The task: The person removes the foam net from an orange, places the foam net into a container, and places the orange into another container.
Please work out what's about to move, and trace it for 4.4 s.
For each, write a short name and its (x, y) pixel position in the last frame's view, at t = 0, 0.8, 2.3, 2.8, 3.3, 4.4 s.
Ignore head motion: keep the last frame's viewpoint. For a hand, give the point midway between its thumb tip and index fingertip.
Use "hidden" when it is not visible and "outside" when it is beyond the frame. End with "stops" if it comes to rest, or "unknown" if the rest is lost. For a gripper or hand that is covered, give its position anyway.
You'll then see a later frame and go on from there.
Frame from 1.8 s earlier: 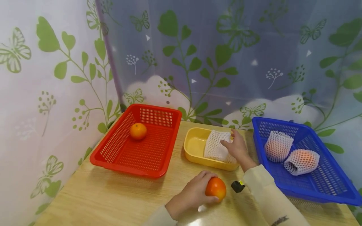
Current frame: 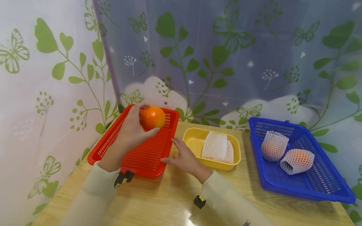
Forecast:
orange: (153, 119) (150, 117) (157, 130) stops
left hand: (156, 117) (154, 114) (160, 128) (160, 127) (159, 124) (182, 111)

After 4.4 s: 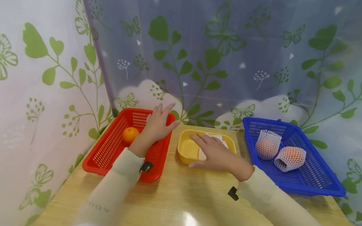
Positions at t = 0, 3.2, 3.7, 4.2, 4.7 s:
orange: (292, 158) (287, 157) (291, 154) (275, 152) (255, 150)
white foam net: (290, 159) (285, 158) (291, 156) (275, 155) (256, 152)
left hand: (178, 113) (259, 174) (259, 174) (258, 166) (242, 141)
right hand: (190, 147) (288, 147) (283, 149) unknown

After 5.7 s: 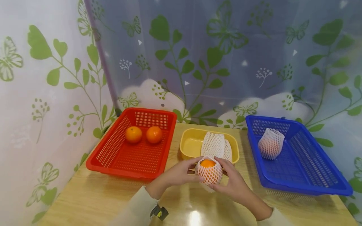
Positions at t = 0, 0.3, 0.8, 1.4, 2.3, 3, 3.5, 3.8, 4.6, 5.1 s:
orange: (209, 171) (206, 179) (205, 186) stops
white foam net: (209, 174) (206, 181) (205, 187) stops
left hand: (205, 164) (203, 172) (204, 176) (203, 173) (203, 171) (201, 172) (202, 172) (202, 173) (202, 174) (200, 175)
right hand: (210, 167) (206, 175) (204, 174) (205, 173) stops

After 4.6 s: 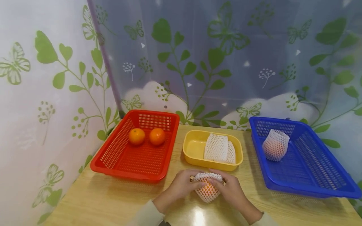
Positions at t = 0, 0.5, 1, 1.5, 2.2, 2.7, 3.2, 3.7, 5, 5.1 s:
white foam net: (208, 186) (208, 187) (207, 186) (208, 186) (208, 186) (208, 185) (208, 184) (209, 183) (208, 179) (208, 179)
right hand: (207, 172) (208, 172) (207, 176) (208, 175) (209, 173) (208, 178) stops

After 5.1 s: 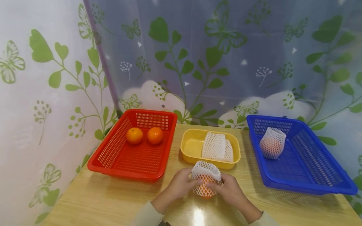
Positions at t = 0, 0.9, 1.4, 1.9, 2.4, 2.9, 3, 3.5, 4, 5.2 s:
white foam net: (206, 178) (207, 177) (208, 175) (208, 177) (213, 177) (220, 148) (218, 144) (213, 141) (212, 146) (216, 146)
left hand: (203, 173) (205, 178) (200, 177) (203, 176) (209, 172) (207, 178) (207, 178) (207, 178) (206, 178) (205, 181)
right hand: (206, 178) (207, 174) (206, 175) (207, 174) (211, 170) (216, 147) (216, 145) (217, 137) (214, 139) (209, 146)

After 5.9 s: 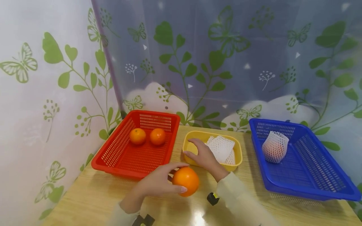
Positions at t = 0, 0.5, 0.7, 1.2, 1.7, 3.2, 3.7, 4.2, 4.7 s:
orange: (186, 181) (153, 158) (148, 150) (134, 132) (133, 134) (135, 147) stops
left hand: (188, 173) (156, 151) (151, 144) (137, 126) (138, 130) (141, 133) (141, 130) (140, 126) (142, 115)
right hand: (186, 145) (168, 150) (166, 150) (167, 150) (166, 150) (167, 150) (167, 150) (166, 150) (172, 145)

